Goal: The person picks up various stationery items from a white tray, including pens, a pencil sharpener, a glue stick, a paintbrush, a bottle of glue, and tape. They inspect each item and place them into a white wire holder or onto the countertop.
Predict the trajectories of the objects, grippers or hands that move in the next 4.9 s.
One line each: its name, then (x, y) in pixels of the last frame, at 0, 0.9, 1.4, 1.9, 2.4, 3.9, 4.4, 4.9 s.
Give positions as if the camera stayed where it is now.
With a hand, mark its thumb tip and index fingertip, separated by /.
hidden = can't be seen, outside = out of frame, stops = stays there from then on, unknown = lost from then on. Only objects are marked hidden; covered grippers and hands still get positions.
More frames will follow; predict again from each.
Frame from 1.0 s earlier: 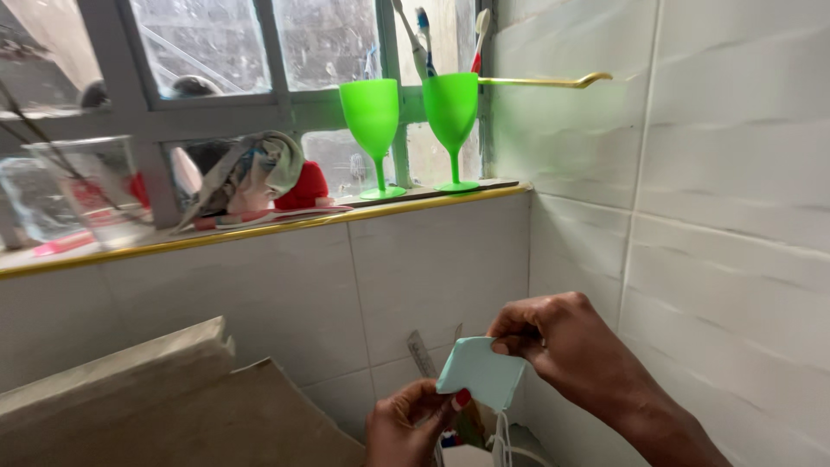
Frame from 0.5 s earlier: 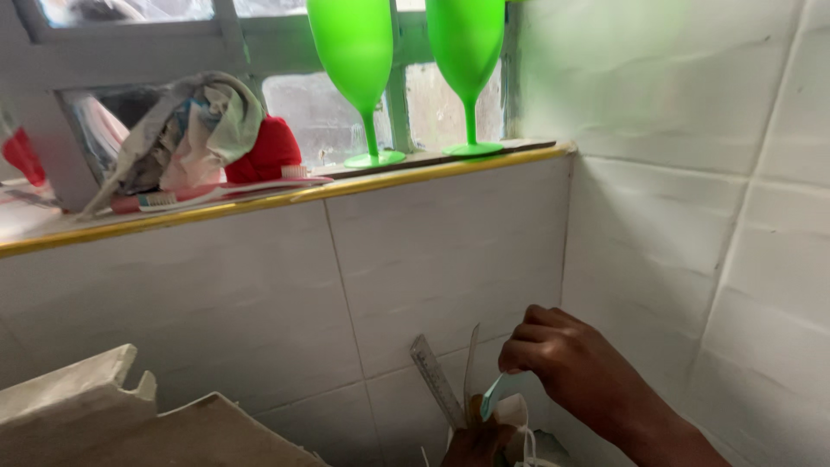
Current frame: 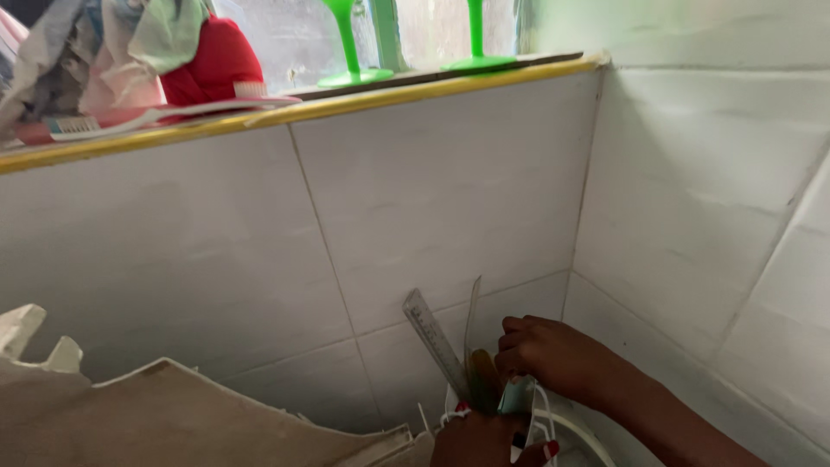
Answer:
light blue square pad: (516, 397) hidden hidden (505, 428) (505, 428) hidden hidden hidden
left hand: (547, 448)/(515, 439) (543, 423)/(510, 454) (537, 420)/(509, 455) (495, 418)/(489, 430) outside outside unknown
right hand: (511, 382)/(511, 386) (511, 403)/(507, 399) (509, 402)/(506, 404) (485, 359)/(467, 366) outside outside outside unknown

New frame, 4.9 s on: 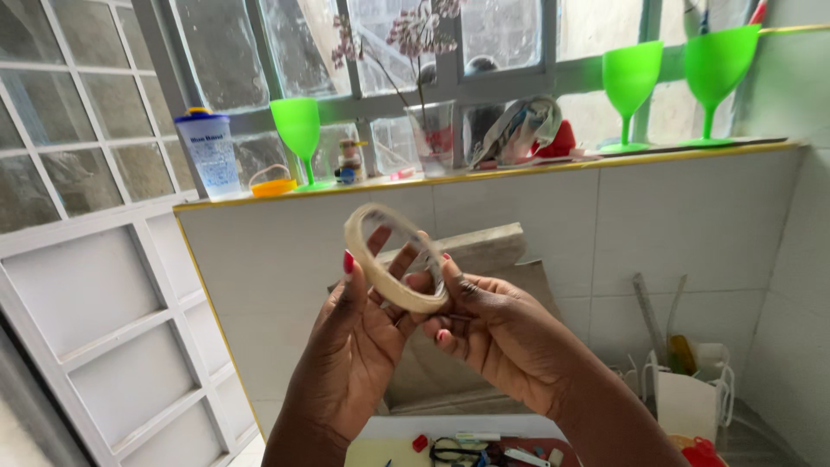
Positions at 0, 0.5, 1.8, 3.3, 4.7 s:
roll of beige masking tape: (396, 258) (392, 279) (504, 337) outside outside
left hand: (346, 263)/(390, 227) (436, 265)/(367, 245) (469, 305)/(483, 290) outside/(778, 257) outside
right hand: (458, 268)/(427, 290) (478, 275)/(439, 292) (575, 334)/(500, 300) outside/(787, 302) outside

